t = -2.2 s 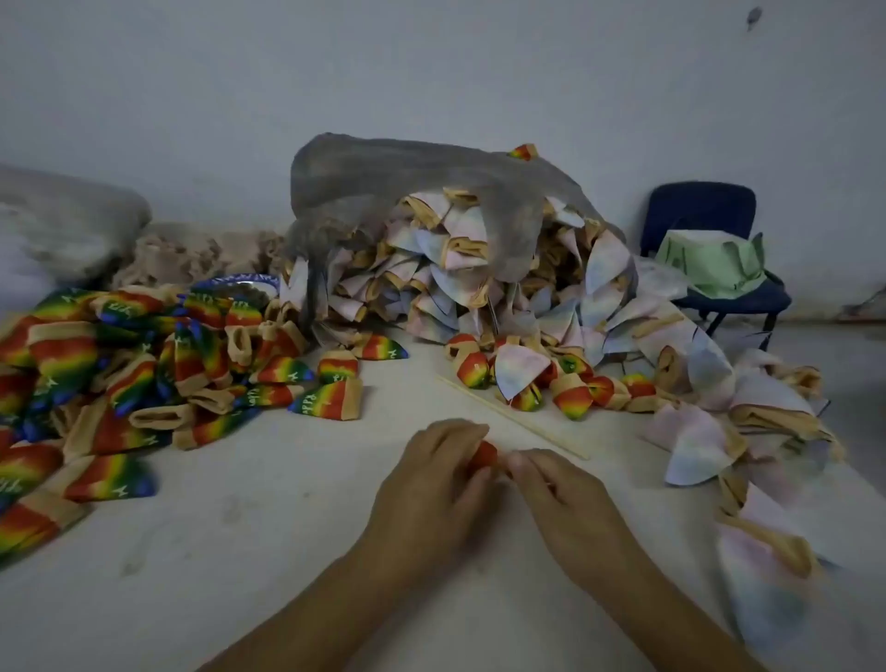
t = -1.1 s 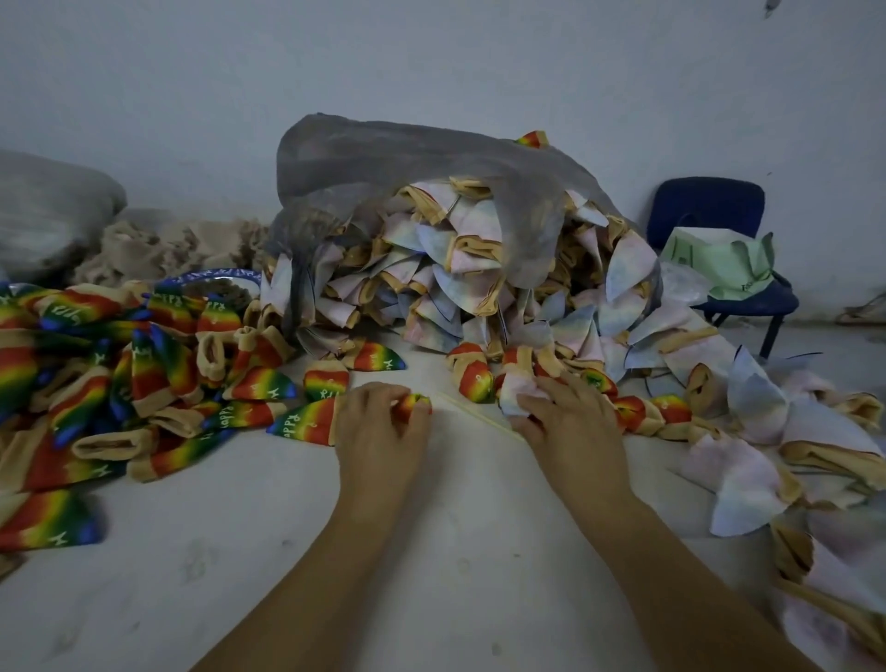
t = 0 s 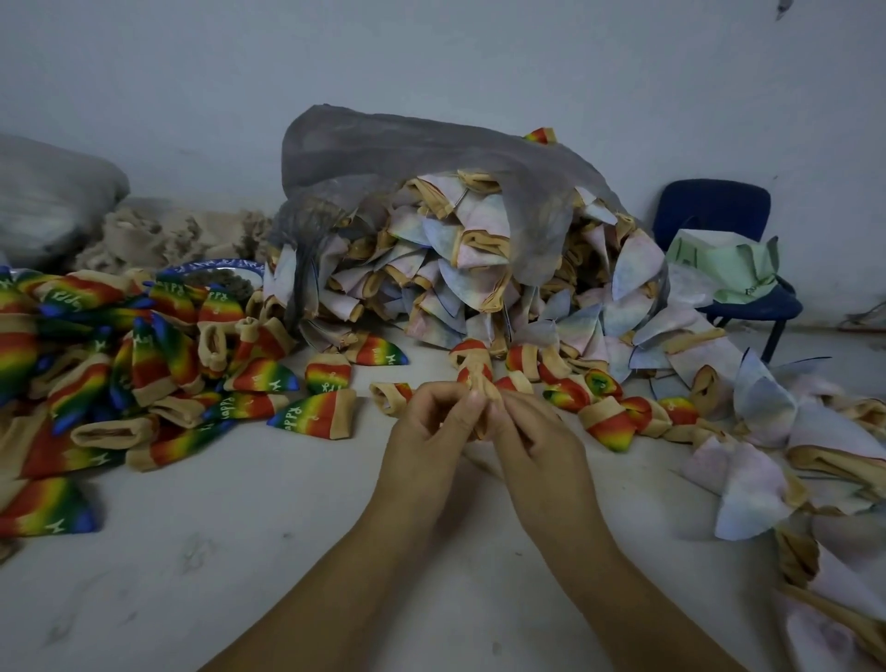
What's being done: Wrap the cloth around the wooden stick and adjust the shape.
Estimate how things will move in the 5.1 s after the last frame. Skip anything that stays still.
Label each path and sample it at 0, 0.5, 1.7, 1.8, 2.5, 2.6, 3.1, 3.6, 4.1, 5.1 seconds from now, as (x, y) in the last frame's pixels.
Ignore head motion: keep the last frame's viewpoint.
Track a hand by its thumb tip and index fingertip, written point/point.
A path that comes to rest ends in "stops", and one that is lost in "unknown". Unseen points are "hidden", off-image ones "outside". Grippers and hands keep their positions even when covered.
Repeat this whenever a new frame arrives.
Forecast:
small rainbow cloth hat: (479, 402) (487, 391) (497, 425) (490, 421) (491, 414) (491, 414) (479, 432) (496, 429) (484, 423) (503, 434)
left hand: (482, 397)/(484, 394) (468, 394)/(483, 394) (478, 395)/(509, 405) (472, 390)/(501, 405) (471, 390)/(511, 388) (471, 389)/(506, 390) (454, 384)/(481, 407) (474, 391)/(496, 412) (459, 380)/(487, 402) (447, 403)/(435, 358)
right hand: (492, 404)/(471, 396) (516, 386)/(487, 401) (513, 392)/(486, 400) (510, 393)/(487, 407) (525, 388)/(491, 380) (525, 388)/(491, 383) (478, 416)/(481, 403) (514, 408)/(499, 408) (509, 403)/(486, 408) (537, 408)/(534, 388)

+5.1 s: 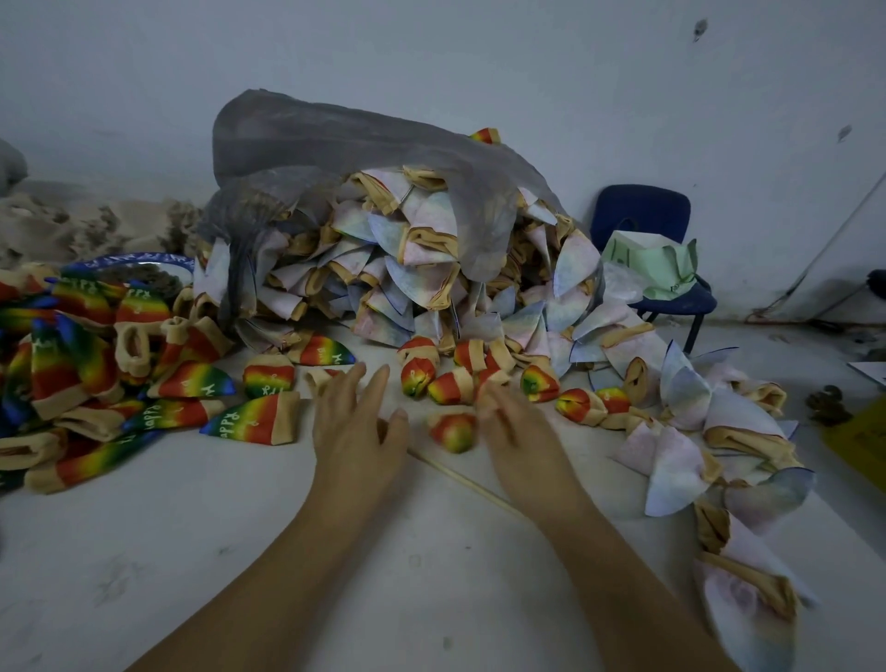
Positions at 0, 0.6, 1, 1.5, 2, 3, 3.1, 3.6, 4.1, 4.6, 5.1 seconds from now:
small rainbow cloth hat: (453, 431) (445, 423) hidden hidden hidden hidden hidden (323, 426) stops
small rainbow cloth hat: hidden hidden (483, 335) (472, 336) (448, 393) (428, 370) (435, 375) (439, 395) (444, 394) (414, 386) (437, 392)
left hand: (396, 402)/(382, 357) (448, 429)/(446, 393) (418, 417)/(430, 391) (415, 395)/(419, 366) (480, 437)/(454, 348) (414, 383)/(433, 368) (418, 389)/(433, 370) (430, 376)/(445, 399) (422, 376)/(451, 372) (396, 368)/(409, 376) (417, 378)/(419, 352)
right hand: (484, 404)/(482, 384) (501, 400)/(508, 367) (496, 338)/(485, 334) (496, 318)/(494, 315) (447, 388)/(423, 381) (444, 389)/(428, 381) (459, 383)/(444, 385) (461, 383)/(449, 393) (472, 376)/(456, 373) (446, 387)/(430, 394) (460, 372)/(450, 369)

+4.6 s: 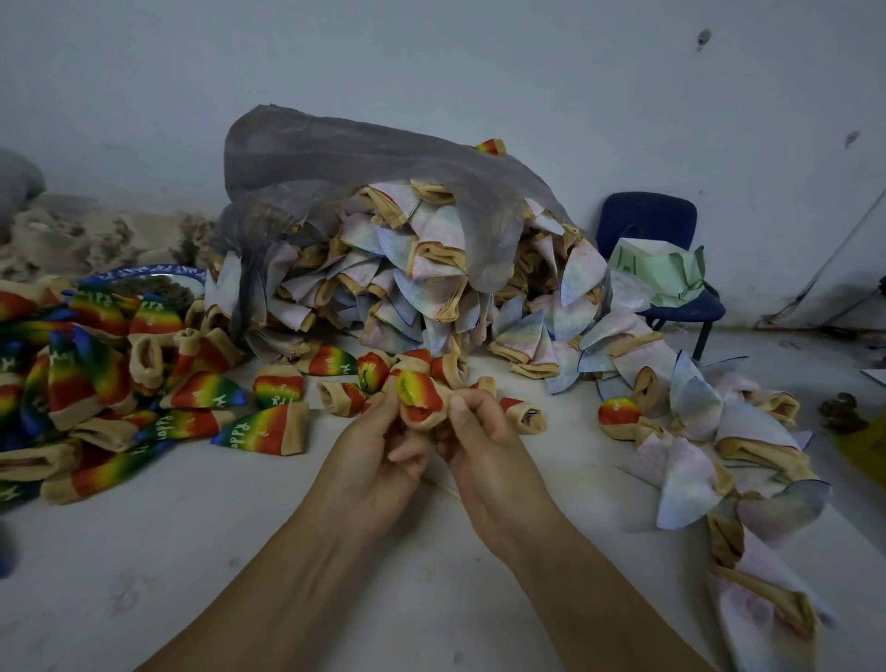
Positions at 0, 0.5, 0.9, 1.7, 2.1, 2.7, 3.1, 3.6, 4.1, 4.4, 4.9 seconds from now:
wooden stick: (443, 489) (443, 489) (443, 489) (446, 471) (461, 473) (444, 456) (428, 448) (434, 448) (431, 417) (446, 433) (452, 420)
small rainbow cloth hat: (422, 398) (445, 403) (450, 415) (357, 402) (363, 406) (376, 426) (379, 408) (389, 399) (406, 394) (411, 397) (424, 382)
left hand: (405, 379)/(417, 387) (425, 389)/(427, 363) (450, 404)/(457, 362) (342, 357)/(371, 366) (353, 369)/(396, 373) (394, 385)/(392, 391) (399, 366)/(406, 403) (429, 376)/(421, 424) (399, 356)/(451, 379) (383, 375)/(420, 374) (424, 382)/(438, 442)
right hand: (454, 398)/(438, 405) (468, 384)/(458, 380) (460, 389)/(458, 391) (445, 468)/(461, 461) (474, 486)/(486, 483) (449, 452)/(426, 433) (437, 448)/(432, 452) (433, 449)/(436, 464) (444, 431)/(447, 444) (463, 437)/(457, 431) (462, 432)/(440, 446)

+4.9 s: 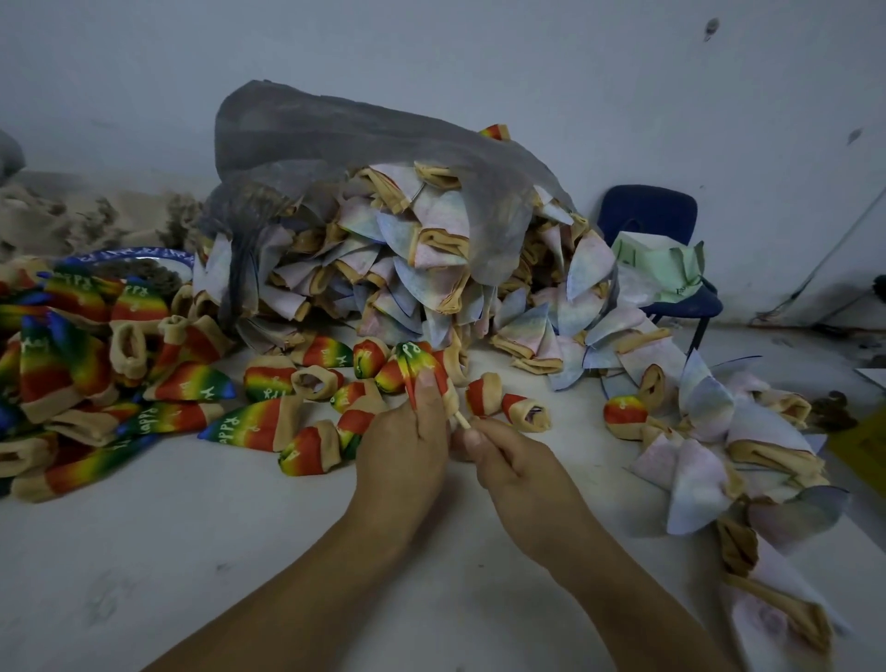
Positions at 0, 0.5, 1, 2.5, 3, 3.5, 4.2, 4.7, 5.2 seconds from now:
wooden stick: (465, 424) (480, 426) (469, 419) (489, 414) (497, 413) (519, 404) (517, 413) (525, 423) (512, 425)
small rainbow cloth hat: (426, 377) (420, 390) (425, 379) (447, 387) (428, 384) (456, 406) (458, 407) (439, 394) (431, 395)
left hand: (427, 377)/(441, 440) (429, 380)/(448, 467) (440, 381)/(454, 432) (451, 375)/(466, 432) (433, 377)/(450, 399) (457, 396)/(475, 411) (462, 406)/(482, 399) (443, 401)/(461, 402) (429, 395)/(445, 416)
right hand: (466, 431)/(443, 445) (483, 429)/(469, 440) (471, 423)/(459, 438) (480, 419)/(469, 431) (502, 420)/(484, 402) (523, 407)/(509, 389) (513, 413)/(502, 407) (512, 415)/(492, 395) (499, 427)/(479, 406)

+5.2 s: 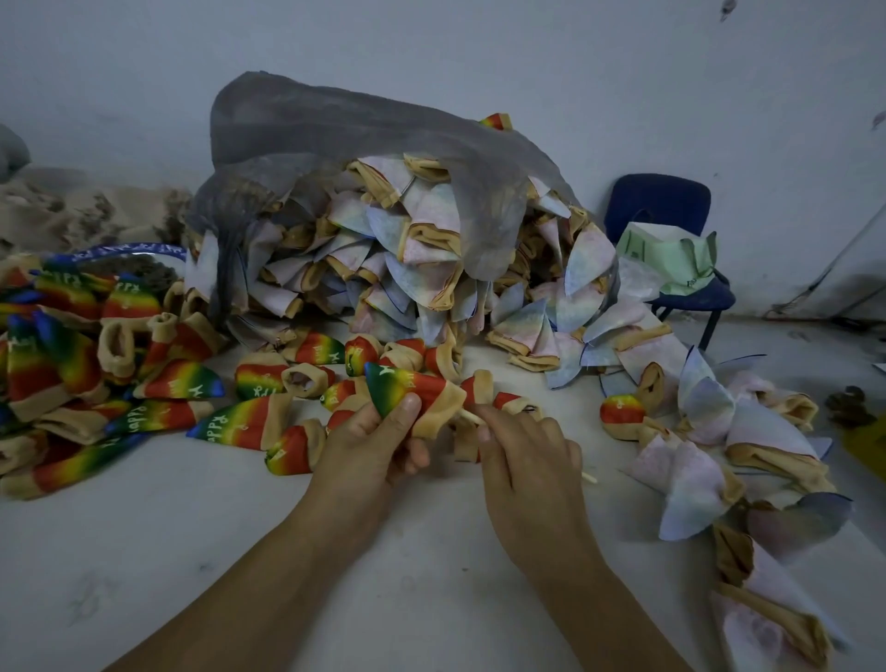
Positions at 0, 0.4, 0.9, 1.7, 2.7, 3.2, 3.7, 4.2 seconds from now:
wooden stick: (496, 428) (496, 423) (474, 429) (499, 423) (461, 435) (455, 436) (493, 421) (462, 405)
small rainbow cloth hat: (415, 396) (409, 382) (398, 389) (418, 403) (370, 414) (372, 402) (403, 405) (255, 335)
left hand: (413, 396)/(430, 418) (410, 397)/(425, 379) (395, 380)/(430, 371) (431, 402)/(447, 418) (379, 392)/(401, 455) (372, 373)/(423, 427) (421, 400)/(438, 403) (244, 325)/(322, 341)
right hand: (486, 428)/(468, 406) (491, 421)/(475, 399) (486, 457)/(464, 415) (497, 421)/(475, 407) (472, 437)/(484, 460) (461, 439)/(470, 462) (497, 423)/(504, 423) (500, 423)/(500, 429)

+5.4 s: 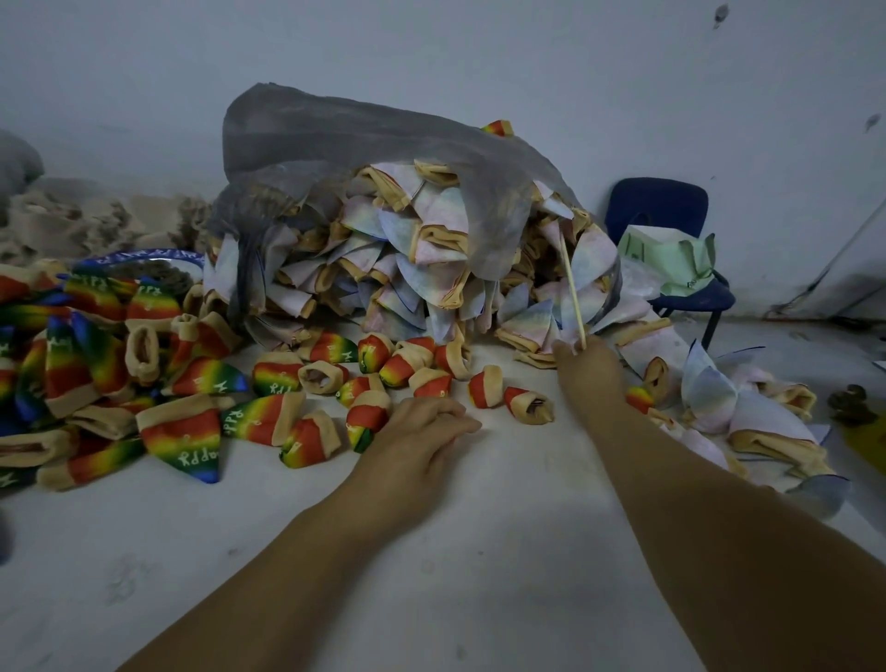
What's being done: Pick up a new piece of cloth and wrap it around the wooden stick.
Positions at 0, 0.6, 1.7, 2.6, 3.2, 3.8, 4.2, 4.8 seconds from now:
wooden stick: (573, 294) (591, 304) (501, 303) (520, 310) (512, 305) (491, 319) (506, 318) (483, 311)
small rainbow cloth hat: hidden (527, 361) (481, 393) (473, 403) (461, 411) (469, 392) (476, 389) (463, 388)
left hand: (454, 433)/(481, 415) (462, 402)/(471, 368) (466, 404)/(483, 414) (463, 395)/(482, 391) (446, 376)/(476, 388) (447, 376)/(436, 353) (458, 383)/(458, 366) (464, 384)/(472, 367)
right hand: (559, 342)/(570, 352) (559, 373)/(564, 395) (493, 386)/(471, 395) (495, 377)/(468, 387) (484, 378)/(461, 397) (481, 377)/(471, 394) (473, 382)/(472, 399) (475, 393)/(465, 392)

